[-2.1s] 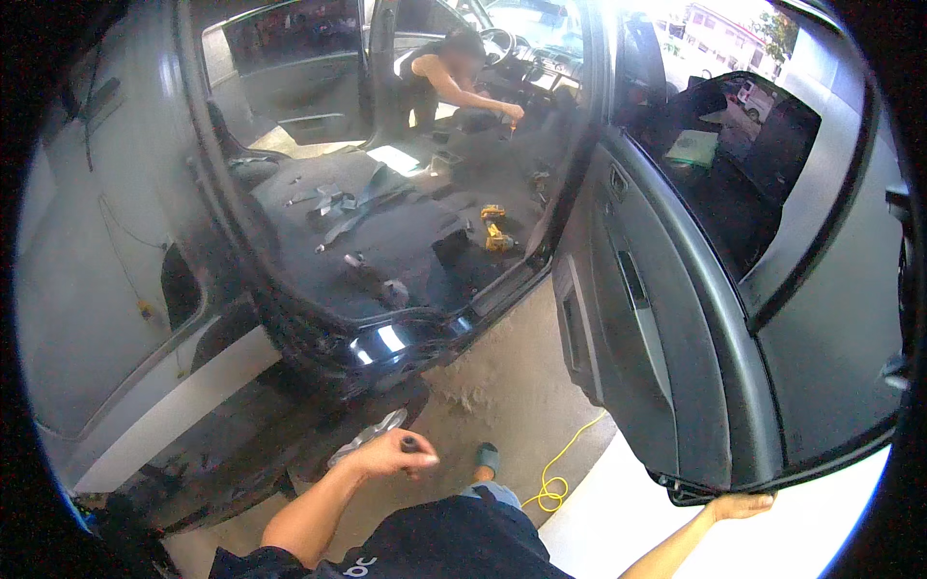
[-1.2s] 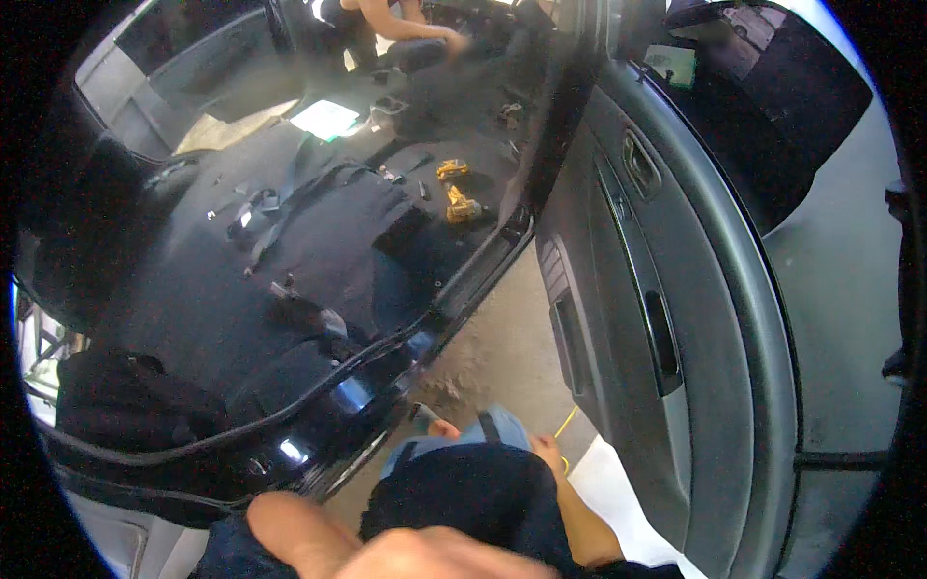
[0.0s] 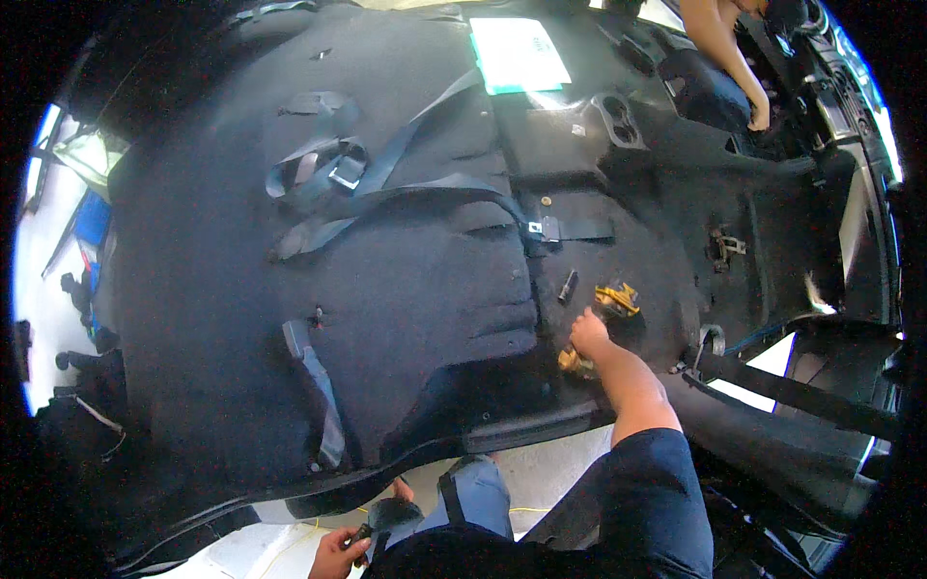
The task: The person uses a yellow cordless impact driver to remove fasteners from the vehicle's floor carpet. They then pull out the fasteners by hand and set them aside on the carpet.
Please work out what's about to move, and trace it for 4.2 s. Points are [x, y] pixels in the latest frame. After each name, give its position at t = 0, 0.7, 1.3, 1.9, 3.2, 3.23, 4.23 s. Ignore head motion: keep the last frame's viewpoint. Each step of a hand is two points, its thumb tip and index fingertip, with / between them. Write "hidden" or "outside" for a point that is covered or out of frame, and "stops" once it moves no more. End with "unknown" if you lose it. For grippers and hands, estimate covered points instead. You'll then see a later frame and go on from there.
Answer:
yellow cordless impact driver: [594, 333] [394, 555] outside outside [201, 420] [204, 411] [217, 271]
black deep socket: [359, 536] [336, 500] [295, 517] [276, 535] [279, 315] [281, 311] [270, 260]
left hand: [365, 545]/[360, 539] [322, 511]/[331, 491] [310, 534]/[309, 514] [301, 550]/[284, 533] [267, 337]/[278, 303] [263, 325]/[274, 294] [306, 311]/[289, 304]
right hand: [578, 341]/[578, 338] [492, 482]/[476, 453] [414, 538]/[395, 515] [421, 535]/[390, 524] [389, 392]/[342, 349] [380, 386]/[340, 343] [282, 259]/[285, 244]

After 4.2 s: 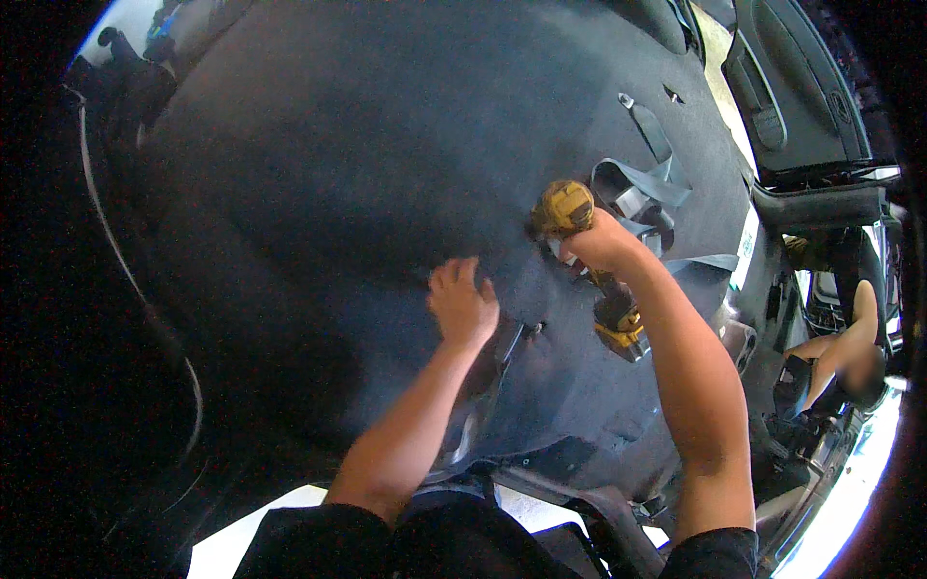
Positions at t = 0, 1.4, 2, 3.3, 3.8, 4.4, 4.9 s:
yellow cordless impact driver: [587, 253] [576, 280] [568, 282] [576, 277] [578, 277] [594, 280] [591, 328]
left hand: [488, 282]/[472, 256] [477, 300]/[453, 261] unknown
right hand: [565, 255]/[562, 233] [554, 244]/[558, 236] [547, 238]/[548, 235] [556, 239]/[557, 236] [553, 244]/[556, 232] [571, 256]/[573, 243] [583, 335]/[616, 280]

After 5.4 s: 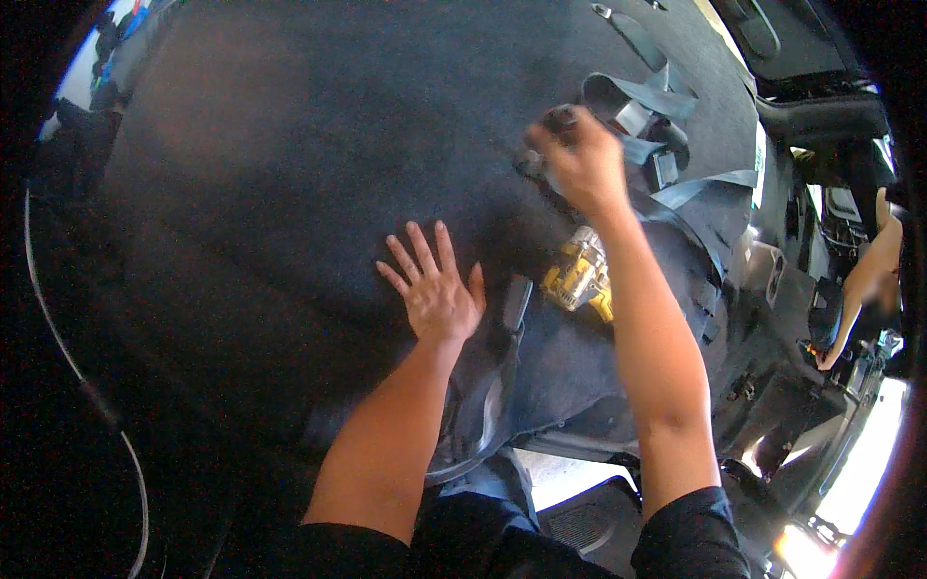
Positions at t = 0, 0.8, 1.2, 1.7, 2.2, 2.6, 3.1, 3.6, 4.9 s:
black deep socket: [559, 122] [571, 125] [558, 158] [578, 189] [566, 172] [554, 171] [538, 170] [543, 149] [589, 143]
grey seat belt strap with anchor plate: [645, 207] [645, 207] [645, 207] [659, 182] [667, 198] [635, 189] [659, 177] [646, 174] [646, 174]
dark anchor bolt: hidden hidden [537, 155] hidden hidden hidden hidden hidden [560, 165]
right hand: [533, 135]/[549, 130] [546, 134]/[567, 115] [543, 177]/[562, 148] [565, 220]/[579, 187] [553, 186]/[570, 176] [541, 249]/[540, 241] [544, 185]/[547, 171] [535, 160]/[540, 149] [560, 150]/[561, 145]

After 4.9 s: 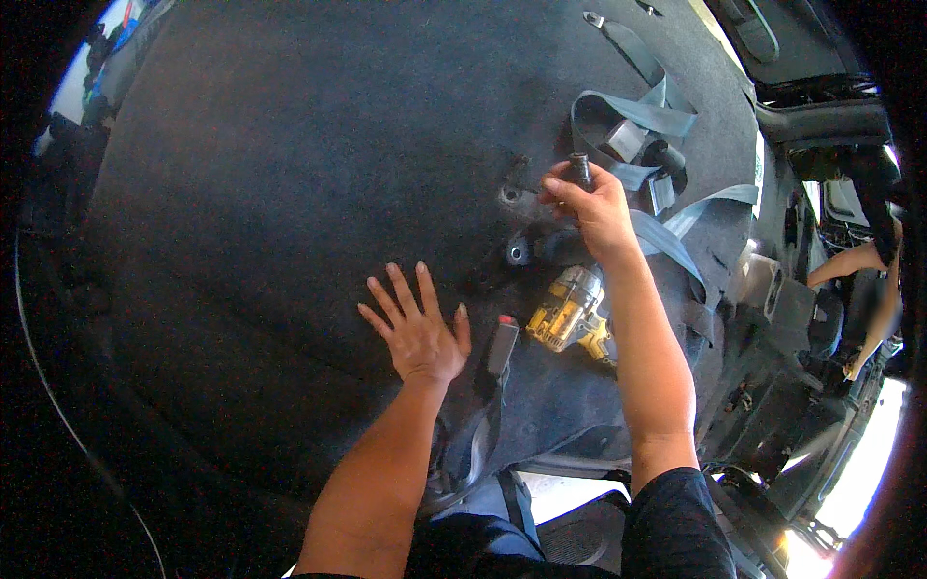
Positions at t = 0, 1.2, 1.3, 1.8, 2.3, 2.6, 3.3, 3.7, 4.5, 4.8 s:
black deep socket: [579, 171] [514, 254] [534, 179] [555, 197] [532, 251] [523, 256] [515, 265] [498, 266] [509, 264] [519, 265]
grey seat belt strap with anchor plate: [646, 232] [646, 232] [646, 232] [646, 232] [630, 239] [621, 241] [595, 234] [594, 233] [622, 264] [627, 262]
dark anchor bolt: [547, 197] hidden hidden hidden [509, 258] [498, 265] hidden hidden hidden hidden
right hand: [548, 181]/[549, 175] [503, 264]/[508, 240] [517, 197]/[526, 175] [538, 213]/[547, 191] [523, 261]/[529, 242] [509, 274]/[519, 252] [501, 283]/[512, 262] [495, 280]/[502, 261] [503, 277]/[509, 252] [510, 280]/[519, 260]

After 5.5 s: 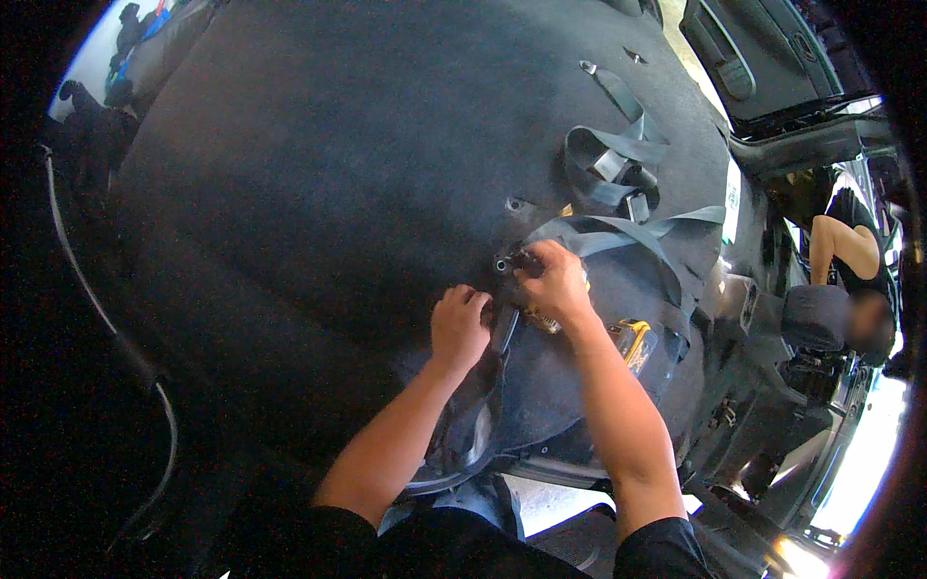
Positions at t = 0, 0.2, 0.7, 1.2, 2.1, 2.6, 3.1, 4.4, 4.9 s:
black deep socket: [527, 261] [548, 256] [556, 252] [553, 251] [524, 265] [534, 262] [540, 259] [538, 260] [546, 243]
small red washer: hidden hidden hidden [490, 311] [476, 285] [490, 271] [494, 268] [512, 264] [522, 256]
left hand: [486, 312]/[487, 296] [490, 313]/[484, 295] [487, 304]/[482, 288] [481, 306]/[483, 296] [485, 286]/[480, 275] [493, 275]/[494, 266] [493, 278]/[493, 263] [507, 270]/[515, 258] [522, 265]/[523, 254]

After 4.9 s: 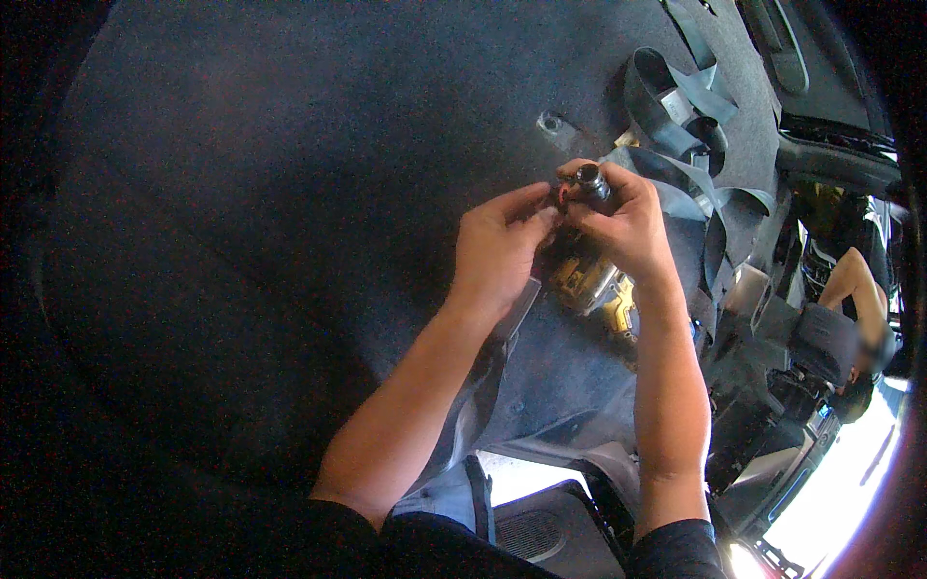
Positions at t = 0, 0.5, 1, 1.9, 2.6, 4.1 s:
small red washer: [562, 195] [559, 193] [529, 183] hidden hidden hidden
left hand: [553, 208]/[552, 192] [543, 197]/[545, 194] [523, 190]/[522, 192] [546, 211]/[546, 187] [558, 215]/[552, 187] [537, 196]/[543, 190]

